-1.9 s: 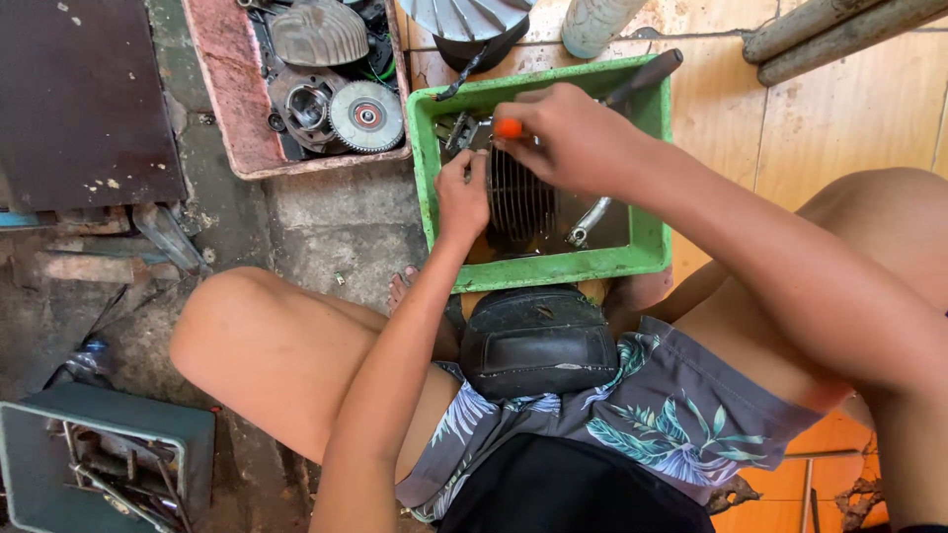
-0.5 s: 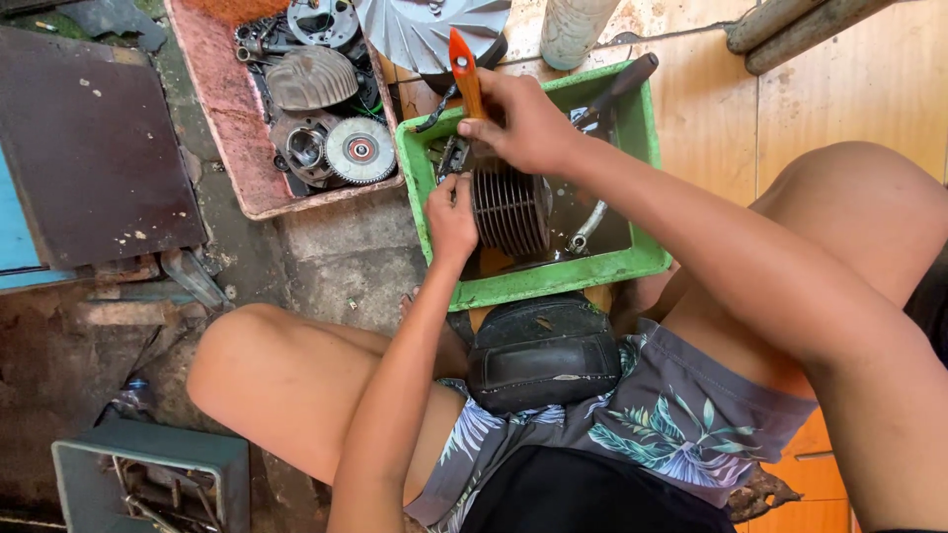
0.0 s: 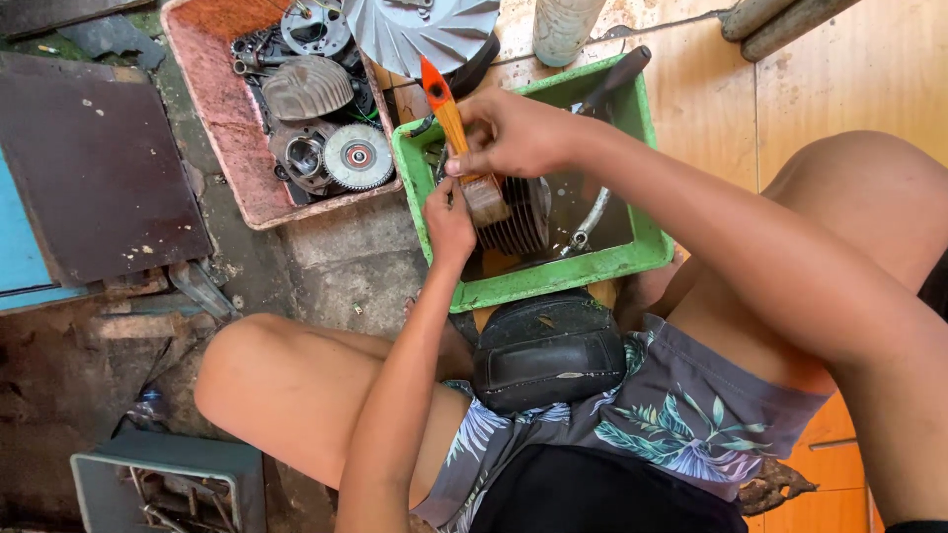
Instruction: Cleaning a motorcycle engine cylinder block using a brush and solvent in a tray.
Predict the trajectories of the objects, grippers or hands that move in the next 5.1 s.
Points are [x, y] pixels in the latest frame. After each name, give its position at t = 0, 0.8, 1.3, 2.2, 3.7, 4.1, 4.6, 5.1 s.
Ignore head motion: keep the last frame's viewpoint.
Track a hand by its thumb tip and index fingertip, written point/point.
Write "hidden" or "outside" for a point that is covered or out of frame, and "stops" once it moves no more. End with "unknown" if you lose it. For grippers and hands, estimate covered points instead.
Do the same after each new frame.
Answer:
orange-handled paintbrush: [458, 141] [509, 121] [503, 170] [464, 113] [449, 143] [462, 148] [468, 126] [463, 148]
right hand: [447, 171]/[458, 164] [490, 147]/[501, 144] [477, 190]/[516, 178] [487, 120]/[477, 120] [477, 143]/[472, 140] [468, 174]/[471, 168] [467, 149]/[476, 140] [462, 171]/[466, 163]

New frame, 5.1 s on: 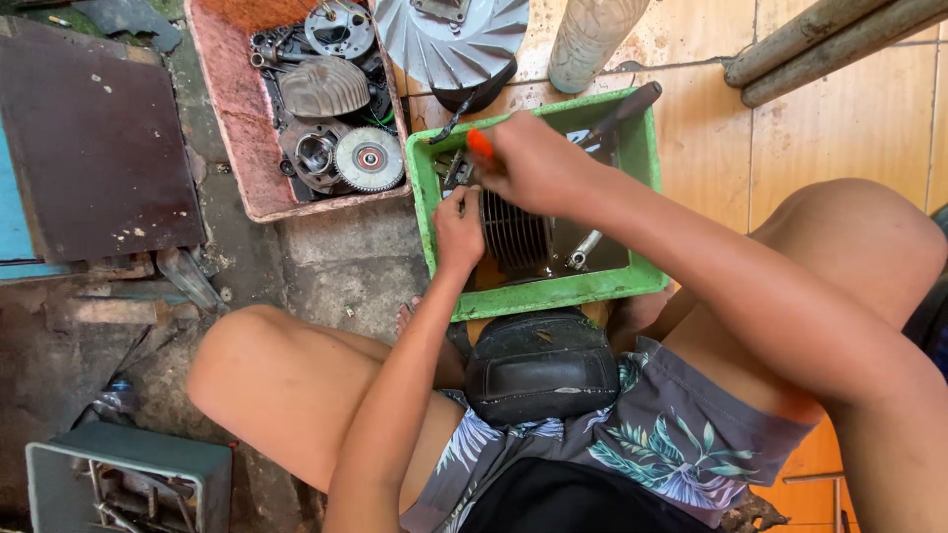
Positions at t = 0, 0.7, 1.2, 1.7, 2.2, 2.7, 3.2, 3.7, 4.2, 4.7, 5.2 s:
orange-handled paintbrush: [484, 157] [487, 153] [493, 135] [514, 85] [565, 131] [563, 175] [619, 169] [623, 170] [591, 194] [615, 158] [580, 231]
left hand: [467, 186]/[482, 204] [466, 188]/[482, 203] [468, 187]/[482, 205] [471, 187]/[468, 213] [470, 188]/[475, 211] [470, 187]/[477, 205] [470, 189]/[478, 204] [473, 190]/[479, 206] [472, 193]/[481, 207] [476, 185]/[479, 203] [486, 192]/[486, 213]
right hand: [482, 179]/[486, 172] [481, 177]/[488, 175] [484, 159]/[493, 155] [504, 115]/[502, 115] [541, 138]/[545, 138] [537, 187]/[541, 187] [597, 164]/[592, 171] [609, 169]/[601, 170] [581, 187]/[574, 199] [605, 144]/[609, 162] [537, 190]/[553, 222]

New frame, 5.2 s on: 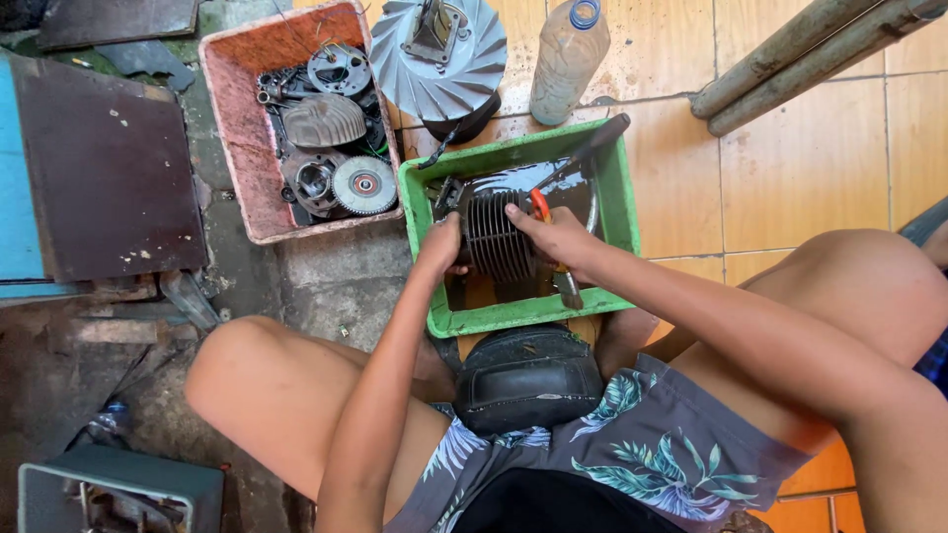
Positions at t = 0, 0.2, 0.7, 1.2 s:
left hand: [468, 213]/[470, 233] [464, 222]/[471, 237] [451, 216]/[460, 224] [449, 204]/[458, 210]
right hand: [513, 209]/[529, 239] [512, 222]/[533, 239] [515, 239]/[543, 251] [513, 246]/[534, 240]

